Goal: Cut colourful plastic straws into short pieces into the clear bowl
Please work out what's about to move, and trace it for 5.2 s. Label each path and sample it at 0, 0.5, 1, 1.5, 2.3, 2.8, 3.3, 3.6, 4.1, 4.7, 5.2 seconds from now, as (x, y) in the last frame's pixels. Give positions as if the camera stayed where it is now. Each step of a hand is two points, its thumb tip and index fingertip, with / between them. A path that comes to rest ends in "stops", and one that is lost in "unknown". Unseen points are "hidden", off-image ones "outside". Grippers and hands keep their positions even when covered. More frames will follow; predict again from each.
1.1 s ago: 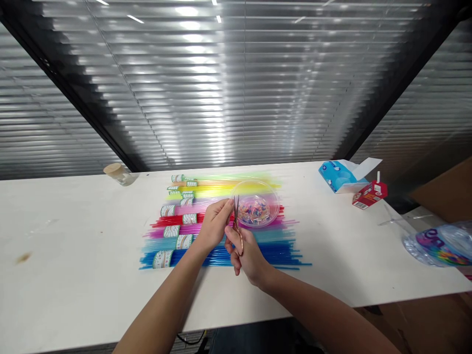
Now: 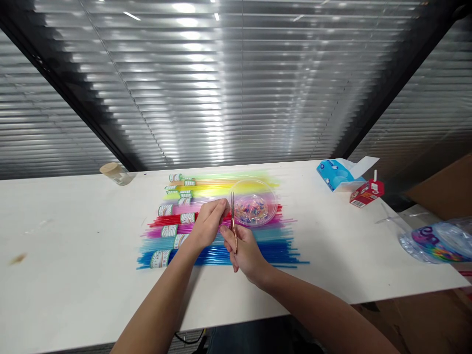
rose-gold scissors: (233, 220) (236, 220) (237, 220) (236, 219) (237, 219) (253, 217) (324, 190) (314, 185) (279, 192) (256, 203) (257, 207)
left hand: (227, 199)/(220, 218) (229, 201)/(219, 217) (231, 203)/(223, 219) (231, 203)/(223, 218) (235, 202)/(227, 218) (233, 205)/(230, 215) (234, 208)/(236, 208) (233, 209)/(237, 206) (234, 208)/(235, 207) (237, 209)/(240, 206) (235, 207)/(237, 211)
right hand: (219, 226)/(229, 243) (226, 222)/(229, 242) (228, 224)/(228, 244) (225, 223)/(229, 240) (226, 221)/(231, 245) (238, 220)/(239, 239) (304, 185)/(294, 197) (305, 178)/(296, 190) (267, 187)/(273, 197) (247, 204)/(248, 206) (245, 206)/(248, 212)

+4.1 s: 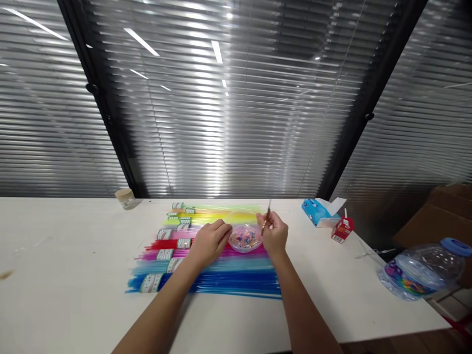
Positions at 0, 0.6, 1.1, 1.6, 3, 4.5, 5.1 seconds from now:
rose-gold scissors: (267, 218) (249, 228) (249, 230) (252, 224) (287, 214) (289, 218) (286, 215)
clear plastic bowl: (245, 233) (245, 233) (245, 233) (243, 235) (259, 213) (265, 213) (258, 217)
left hand: (230, 231)/(231, 232) (233, 231)/(235, 230) (231, 229)/(233, 233) (233, 229)/(234, 233) (214, 226)/(217, 221) (236, 252)/(229, 224) (218, 223)/(219, 211)
right hand: (257, 214)/(262, 223) (241, 228)/(242, 231) (239, 229)/(242, 234) (240, 228)/(246, 233) (272, 215)/(278, 217) (277, 216)/(284, 217) (272, 218)/(277, 218)

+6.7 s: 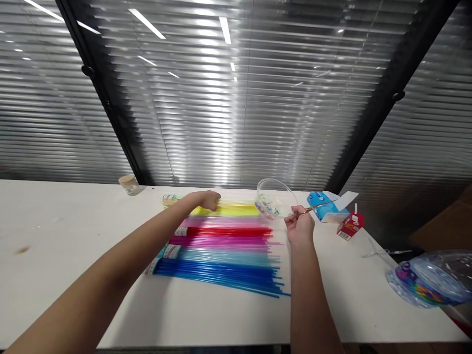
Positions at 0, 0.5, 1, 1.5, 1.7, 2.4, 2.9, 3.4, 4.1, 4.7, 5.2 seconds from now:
rose-gold scissors: (305, 210) (309, 211) (304, 210) (299, 209) (299, 210) (298, 210) (298, 209) (299, 209) (298, 210) (297, 209) (294, 202)
clear plastic bowl: (276, 200) (278, 200) (273, 203) (268, 203) (269, 204) (268, 204) (268, 204) (268, 203) (268, 203) (267, 203) (260, 207)
dark blue straw bundle: (212, 272) (212, 272) (212, 272) (212, 272) (209, 280) (214, 247) (212, 238) (212, 238) (212, 239) (211, 256) (213, 238)
light blue straw bundle: (217, 256) (217, 256) (219, 241) (218, 250) (218, 250) (215, 239) hidden hidden hidden hidden hidden
magenta straw bundle: (220, 242) (218, 247) (218, 228) hidden hidden hidden hidden hidden hidden hidden hidden
red straw bundle: (220, 232) (219, 236) (216, 226) (215, 236) (215, 236) (214, 232) (212, 228) (212, 228) (211, 228) (211, 240) (211, 228)
yellow straw bundle: (222, 210) (225, 213) (224, 213) (224, 217) (224, 217) (223, 216) (222, 213) (223, 215) (224, 216) (225, 221) (223, 216)
light green straw bundle: (221, 204) (217, 208) (217, 209) (217, 209) (217, 209) (217, 209) (216, 209) (215, 212) (215, 213) (215, 216) hidden
left hand: (217, 211)/(220, 202) (202, 255)/(226, 206) (209, 233)/(226, 209) (206, 287)/(231, 220) (204, 305)/(235, 237) (206, 252)/(233, 207) (209, 246)/(230, 206) (207, 249)/(228, 205) (210, 248)/(229, 207) (200, 265)/(229, 210) (209, 238)/(229, 211)
right hand: (291, 208)/(298, 210) (293, 208)/(299, 210) (289, 209)/(294, 210) (285, 208)/(290, 209) (285, 209)/(290, 209) (284, 209)/(290, 210) (284, 209)/(289, 210) (284, 209)/(289, 210) (284, 209)/(289, 210) (283, 208)/(289, 209) (278, 210)/(284, 210)

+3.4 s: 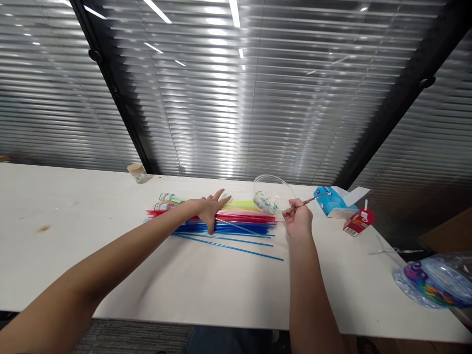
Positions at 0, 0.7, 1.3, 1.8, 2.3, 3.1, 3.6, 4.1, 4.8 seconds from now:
rose-gold scissors: (305, 203) (304, 203) (303, 202) (301, 195) (302, 190) (252, 201) (254, 201) (255, 204) (275, 195)
clear plastic bowl: (273, 196) (273, 195) (272, 196) (265, 199) (263, 201) (237, 231) (240, 235) stops
dark blue straw bundle: (216, 227) (216, 228) (216, 243) (217, 227) (215, 224) (210, 222) (211, 217) stops
red straw bundle: (216, 217) (215, 217) (215, 229) (215, 217) (213, 215) stops
left hand: (211, 237)/(232, 196) (214, 236)/(233, 198) (204, 252)/(233, 201) (213, 227)/(233, 202) (212, 223)/(232, 200) (213, 228)/(232, 197) (211, 222)/(231, 194) (212, 217)/(230, 195) (214, 215)/(230, 197)
right hand: (289, 201)/(295, 203) (289, 201)/(295, 203) (288, 200)/(294, 202) (283, 202)/(289, 203) (285, 205)/(291, 204) (253, 217)/(256, 214) (254, 219)/(256, 216) (248, 218)/(257, 218) (263, 197)/(270, 200)

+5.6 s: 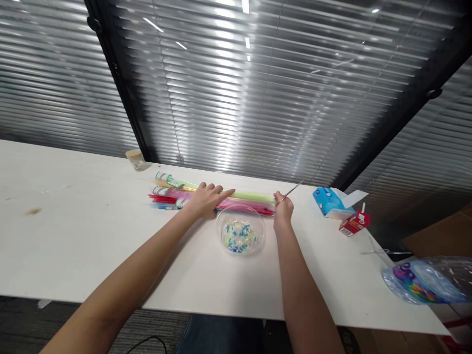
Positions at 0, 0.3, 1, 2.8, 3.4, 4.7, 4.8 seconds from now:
rose-gold scissors: (285, 196) (281, 192) (276, 193) (273, 190) stops
pale pink straw bundle: (218, 201) (217, 201) (218, 200) (215, 199) (214, 198) (208, 199) (207, 199)
yellow straw bundle: (225, 195) (224, 194) (225, 194) (219, 194) (218, 192) (211, 192) (211, 192)
left hand: (215, 209)/(234, 190) (215, 209)/(232, 189) (213, 211)/(227, 193) (223, 216)/(229, 189) (228, 214)/(230, 185) (154, 175)/(160, 178) (154, 176)/(160, 177)
right hand: (277, 191)/(276, 196) (270, 191)/(269, 194) (266, 192)/(266, 195) (265, 189)/(263, 190) (259, 190)/(259, 191) stops

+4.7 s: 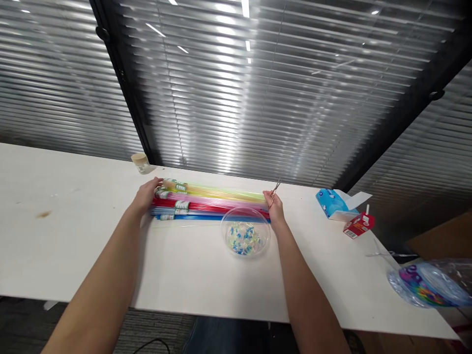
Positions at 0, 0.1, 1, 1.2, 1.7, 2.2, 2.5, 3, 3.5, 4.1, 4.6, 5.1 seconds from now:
rose-gold scissors: (274, 193) (274, 193) (272, 191) (272, 191) (277, 190) (288, 195) (279, 206) (281, 201) (296, 200) (285, 206) (278, 206) (271, 205)
left hand: (159, 177)/(164, 181) (159, 178)/(164, 180) (164, 176)/(172, 181) (163, 175)/(171, 179) (169, 177)/(173, 182) unknown
right hand: (265, 192)/(264, 192) (265, 192)/(264, 192) (261, 193)/(261, 188) (261, 193)/(261, 189) (267, 191)/(266, 190) (274, 194)/(278, 195) (267, 219)/(275, 210) (266, 209)/(277, 209) (280, 204)/(289, 206) (270, 213)/(280, 208) (268, 219)/(275, 200) (258, 215)/(264, 205)

